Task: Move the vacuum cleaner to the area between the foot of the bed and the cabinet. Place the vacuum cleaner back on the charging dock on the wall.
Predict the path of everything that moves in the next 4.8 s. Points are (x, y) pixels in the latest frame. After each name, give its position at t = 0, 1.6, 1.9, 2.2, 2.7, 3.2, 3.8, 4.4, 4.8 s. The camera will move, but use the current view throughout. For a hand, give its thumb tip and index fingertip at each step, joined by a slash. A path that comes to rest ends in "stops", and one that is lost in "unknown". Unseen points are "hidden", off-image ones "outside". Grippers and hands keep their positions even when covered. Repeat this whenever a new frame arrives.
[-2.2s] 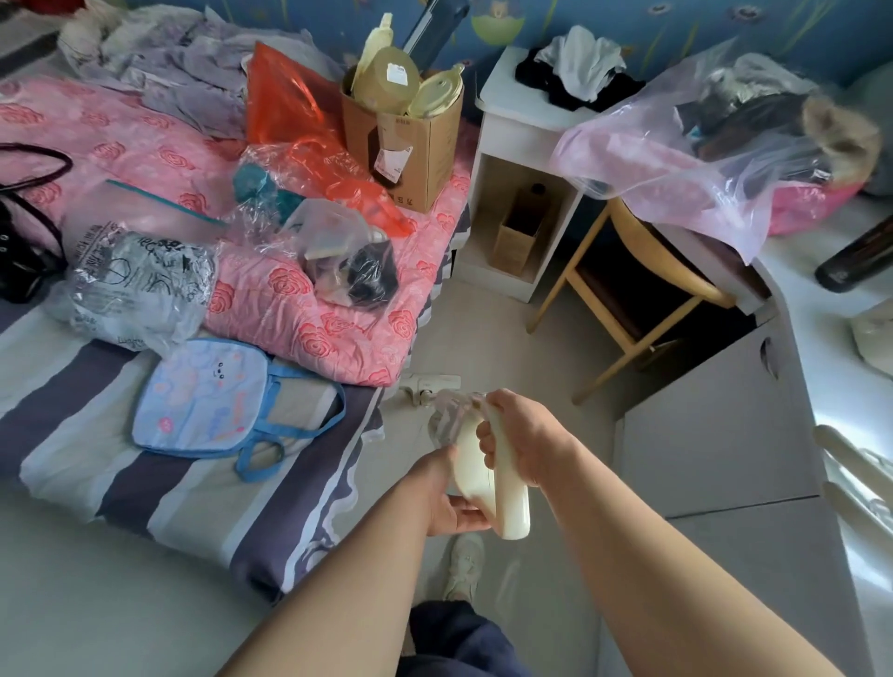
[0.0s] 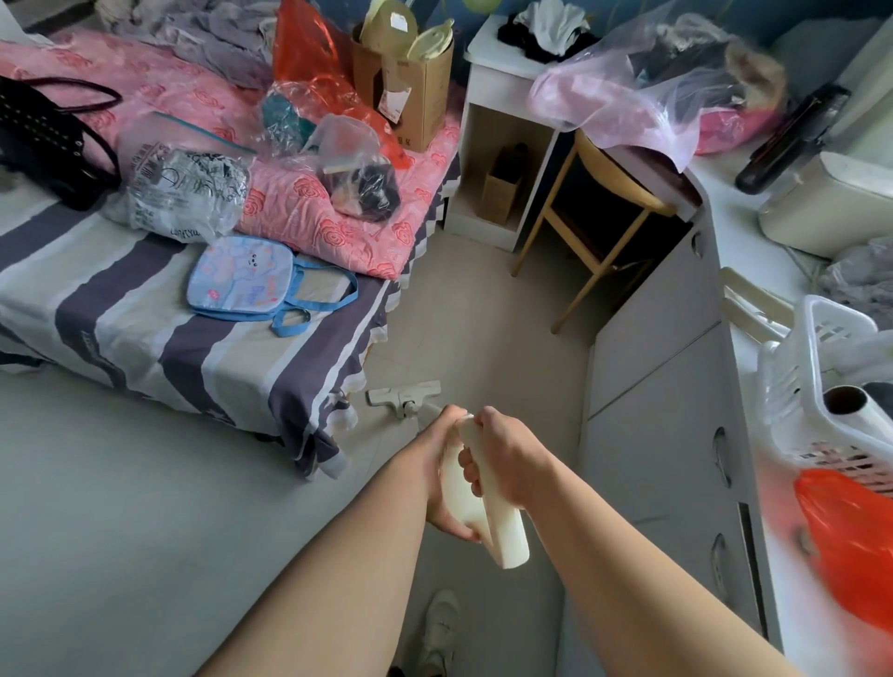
cream stick vacuum cleaner: (472, 486) (452, 579) (434, 608) (458, 618) (458, 633) outside outside outside outside
right hand: (482, 425)/(464, 452) (436, 493)/(425, 510) (410, 537)/(394, 565) (438, 553)/(436, 595) (435, 568)/(422, 575) (126, 673)/outside outside outside outside

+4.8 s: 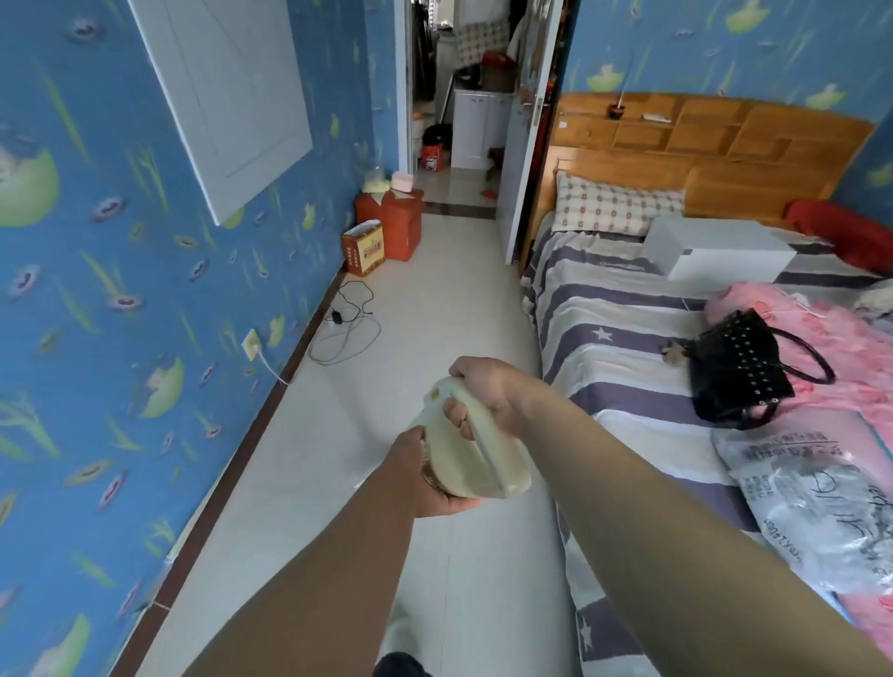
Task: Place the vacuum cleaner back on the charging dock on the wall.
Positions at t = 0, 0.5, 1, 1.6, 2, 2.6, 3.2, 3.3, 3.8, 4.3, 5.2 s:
cream stick vacuum cleaner: (463, 449) (427, 313) (407, 255) (374, 214) (318, 206) (272, 189) (282, 190) (283, 189) (260, 188) (238, 187) (234, 192)
left hand: (456, 429)/(472, 437) (410, 311)/(430, 322) (388, 261)/(407, 263) (367, 214)/(371, 210) (303, 214)/(317, 213) (256, 210)/(280, 214) (283, 212)/(277, 215) (284, 202)/(280, 213) (264, 205)/(259, 218) (245, 208)/(239, 204) (246, 214)/(241, 213)
right hand: (451, 377)/(442, 401) (410, 263)/(406, 276) (385, 221)/(387, 230) (345, 202)/(355, 206) (286, 188)/(300, 200) (244, 169)/(263, 166) (265, 170)/(278, 173) (269, 174)/(279, 174) (258, 176)/(261, 165) (244, 180)/(238, 175) (241, 184)/(233, 181)

